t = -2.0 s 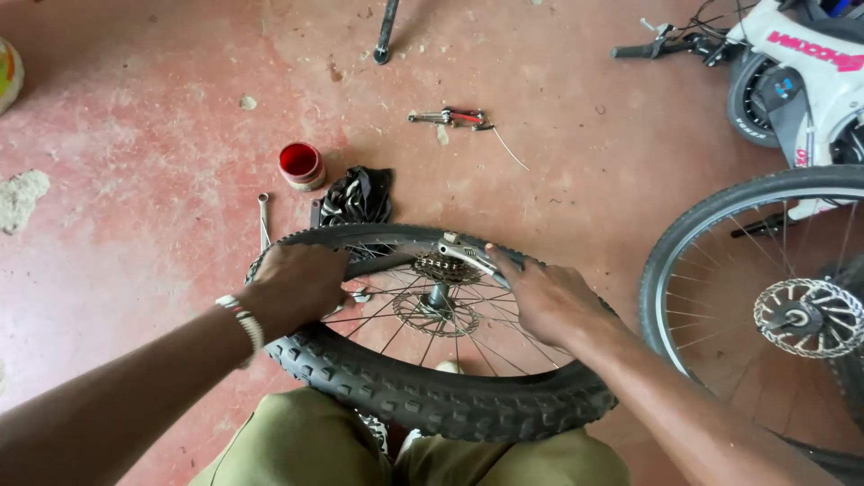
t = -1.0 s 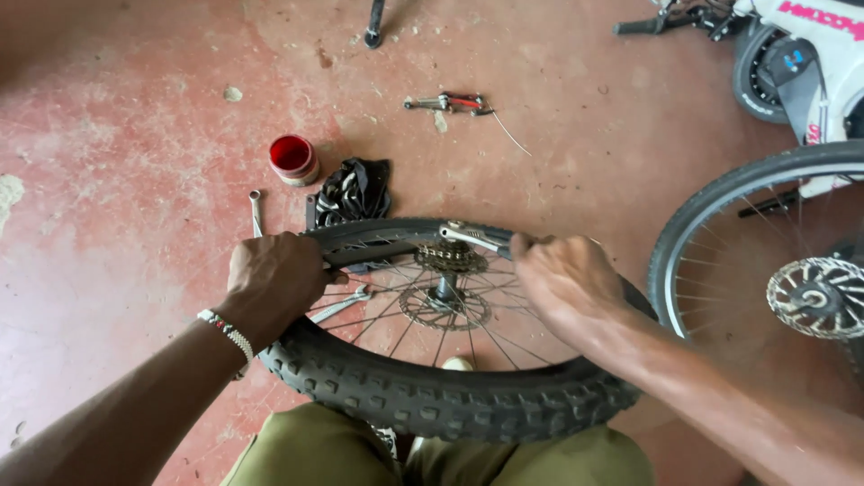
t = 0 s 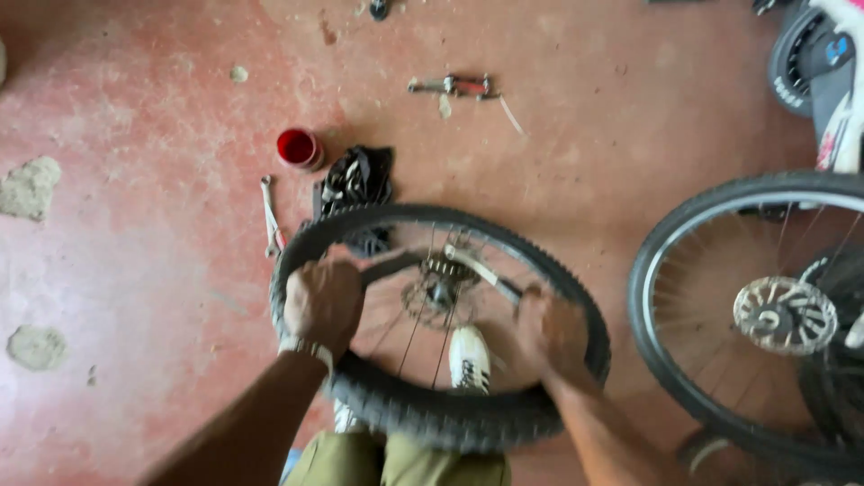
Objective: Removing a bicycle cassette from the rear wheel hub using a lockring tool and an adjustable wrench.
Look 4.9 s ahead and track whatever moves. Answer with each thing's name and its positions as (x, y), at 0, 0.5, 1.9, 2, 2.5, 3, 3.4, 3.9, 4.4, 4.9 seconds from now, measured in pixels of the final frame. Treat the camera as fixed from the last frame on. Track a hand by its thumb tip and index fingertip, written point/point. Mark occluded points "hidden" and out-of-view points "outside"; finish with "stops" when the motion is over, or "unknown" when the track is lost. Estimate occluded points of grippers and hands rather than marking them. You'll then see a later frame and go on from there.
adjustable wrench with black grip: (493, 278) (481, 284) (492, 285) (489, 290) (492, 292) (497, 297) (495, 300) (495, 287) (480, 281) (473, 249)
flat dark metal chain whip: (381, 270) (372, 288) (388, 289) (386, 291) (389, 291) (389, 285) (391, 288) (390, 285) (393, 276) (395, 266)
left hand: (354, 293)/(341, 281) (351, 283)/(343, 294) (364, 312)/(357, 312) (366, 310)/(359, 309) (361, 310)/(356, 317) (365, 300)/(359, 311) (367, 303)/(363, 316) (367, 306)/(365, 313) (363, 288)/(364, 302) (378, 290)/(362, 279)
right hand: (522, 307)/(538, 311) (530, 283)/(537, 284) (504, 316)/(523, 318) (503, 319)/(518, 321) (521, 328)/(532, 333) (527, 339)/(533, 336) (520, 334)/(533, 341) (513, 312)/(538, 322) (510, 312)/(491, 255) (502, 264)/(471, 244)

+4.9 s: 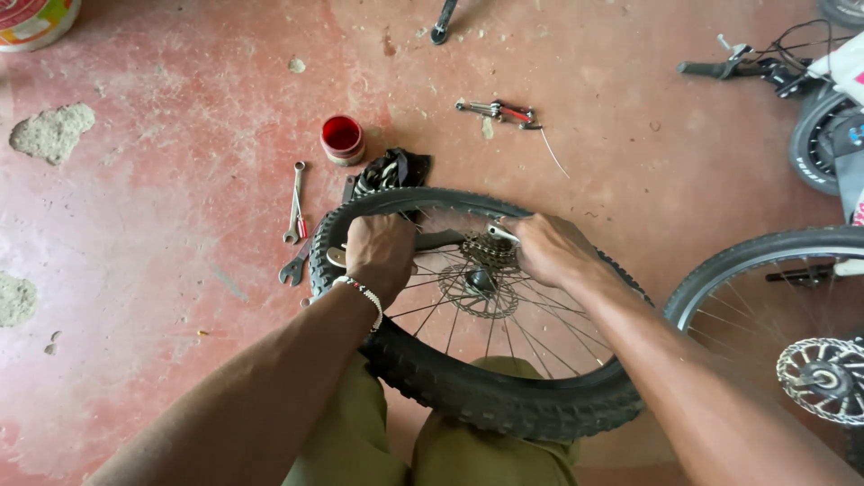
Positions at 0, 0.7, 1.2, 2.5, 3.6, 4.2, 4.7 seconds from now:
adjustable wrench with black grip: (508, 235) (497, 237) (493, 232) (536, 261) (518, 237) (506, 245) (505, 234)
left hand: (405, 263)/(391, 248) (412, 257)/(393, 246) (422, 262)/(405, 261) (400, 262)/(411, 252) (401, 265)/(405, 258) (401, 261)/(402, 259) (407, 257)/(403, 255)
right hand: (538, 251)/(505, 232) (529, 248)/(506, 247) (506, 239)/(505, 248) (554, 288)/(551, 259) (535, 243)/(509, 227) (536, 251)/(505, 216) (514, 229)/(528, 253)

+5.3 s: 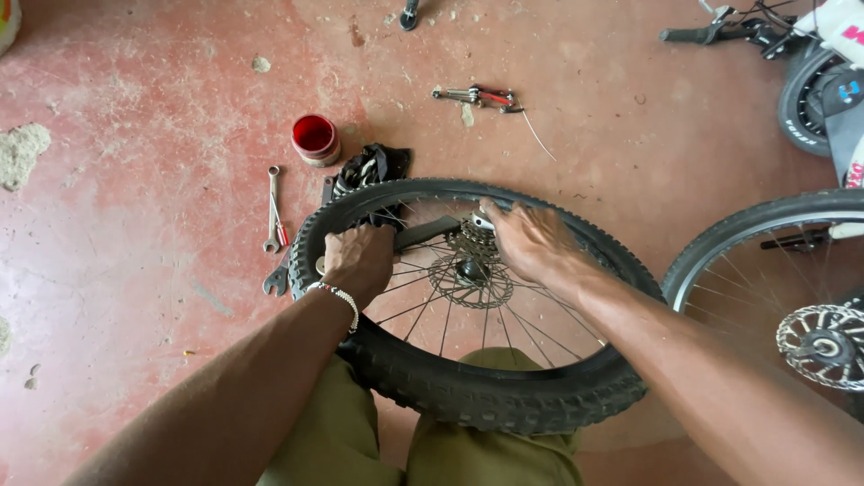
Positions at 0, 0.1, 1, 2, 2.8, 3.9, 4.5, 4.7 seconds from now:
bicycle wheel with knobby black tire: (473, 288) (471, 287) (464, 293) (458, 289) stops
adjustable wrench with black grip: (486, 224) (485, 221) (493, 224) (480, 200) (478, 218) (475, 219) (522, 232) (519, 232)
flat dark metal chain whip: (412, 235) (411, 235) (415, 229) (391, 226) (381, 223) stops
left hand: (384, 242)/(383, 251) (385, 244)/(384, 252) (385, 241)/(385, 244) (367, 246)/(368, 243) (369, 246)/(353, 236) (357, 253)/(339, 246) (346, 233)/(340, 230) (334, 233)/(348, 226)
right hand: (511, 231)/(490, 204) (492, 203)/(520, 207) (490, 235)/(496, 229) (477, 200)/(464, 191) (482, 228)/(462, 197) (489, 221)/(462, 201) (540, 262)/(555, 262) (550, 262)/(565, 266)

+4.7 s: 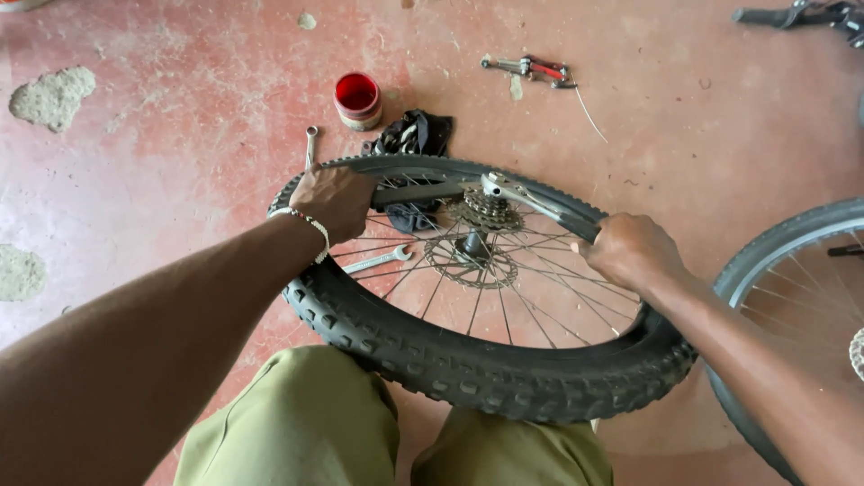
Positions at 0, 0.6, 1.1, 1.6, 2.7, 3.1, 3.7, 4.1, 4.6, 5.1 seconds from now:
adjustable wrench with black grip: (552, 213) (551, 210) (547, 216) (540, 217) stops
flat dark metal chain whip: (398, 194) (405, 192) (403, 195) (414, 193) (417, 193) (416, 195) (416, 196) (414, 198) (418, 195) (424, 190)
left hand: (352, 197)/(368, 191) (364, 196)/(361, 205) (373, 235)/(356, 212) (393, 238)/(384, 192) (376, 208)/(378, 208) (375, 217)/(380, 207) (376, 218)/(383, 203) (383, 217)/(383, 211) (379, 220)/(383, 212) (382, 213)/(385, 203)
right hand: (584, 247)/(601, 254) (579, 237)/(594, 240) (578, 244)/(604, 248) (561, 249)/(608, 242) (556, 247)/(590, 272) (554, 248)/(592, 261) (561, 257)/(567, 242) (567, 252)/(554, 236) (560, 249)/(566, 234) (566, 246)/(587, 264)

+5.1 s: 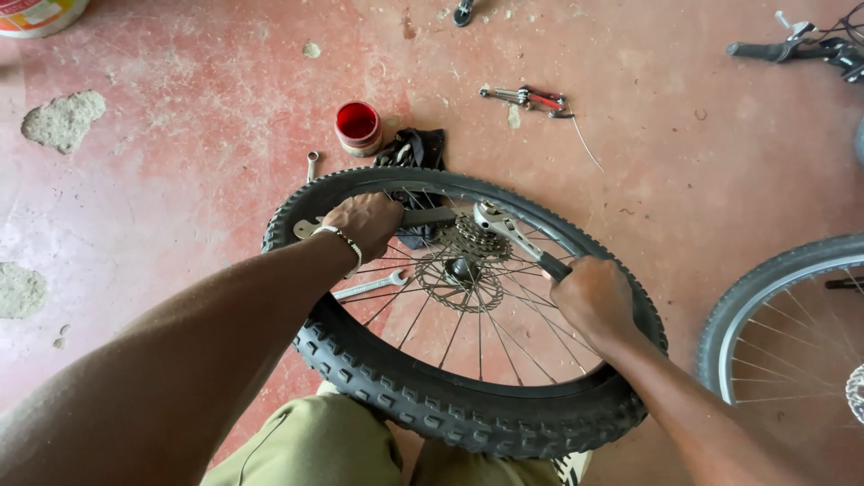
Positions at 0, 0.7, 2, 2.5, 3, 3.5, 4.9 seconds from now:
bicycle wheel with knobby black tire: (462, 290) (459, 294) (463, 289) (465, 290) (470, 289) (468, 291) (460, 310)
flat dark metal chain whip: (419, 216) (417, 221) (422, 216) (421, 219) (425, 220) (424, 223) (440, 222)
left hand: (377, 238)/(381, 228) (377, 239)/(378, 234) (381, 242)/(383, 236) (381, 246)/(380, 239) (385, 244)/(385, 241) (389, 246)/(385, 239) (389, 271)/(451, 206)
right hand: (557, 274)/(576, 293) (577, 267)/(577, 282) (549, 280)/(580, 295) (550, 274)/(586, 291) (546, 281)/(588, 280) (545, 279)/(585, 290) (566, 268)/(569, 228)

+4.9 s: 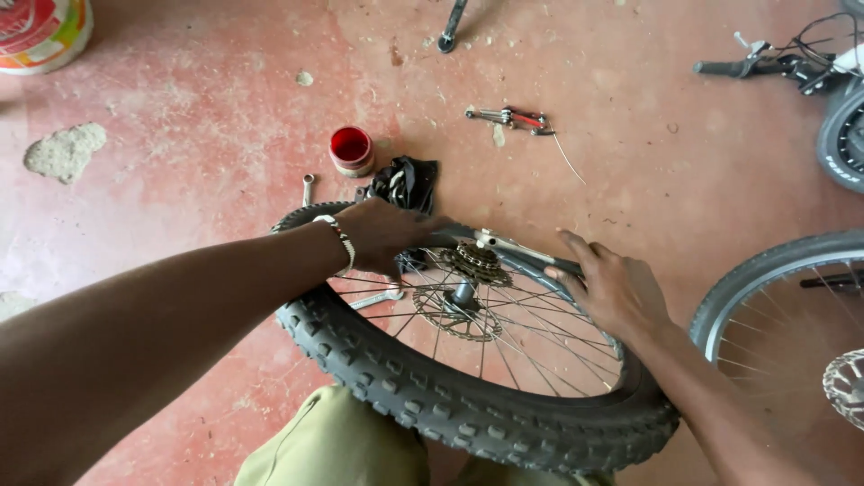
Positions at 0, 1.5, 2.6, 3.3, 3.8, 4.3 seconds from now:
adjustable wrench with black grip: (543, 258) (517, 249) (512, 248) (519, 246) (528, 252) (527, 255)
flat dark metal chain whip: (440, 236) (453, 237) (402, 250) (465, 262) (424, 262) (401, 229)
left hand: (394, 284)/(449, 221) (412, 263)/(449, 234) (382, 267)/(366, 274) (419, 309)/(418, 293) (385, 326)/(422, 262) (361, 216)/(379, 217)
right hand: (560, 274)/(561, 237) (543, 255)/(494, 228) (536, 249)/(491, 221) (527, 261)/(492, 220) (530, 267)/(492, 225) (523, 270)/(498, 227)

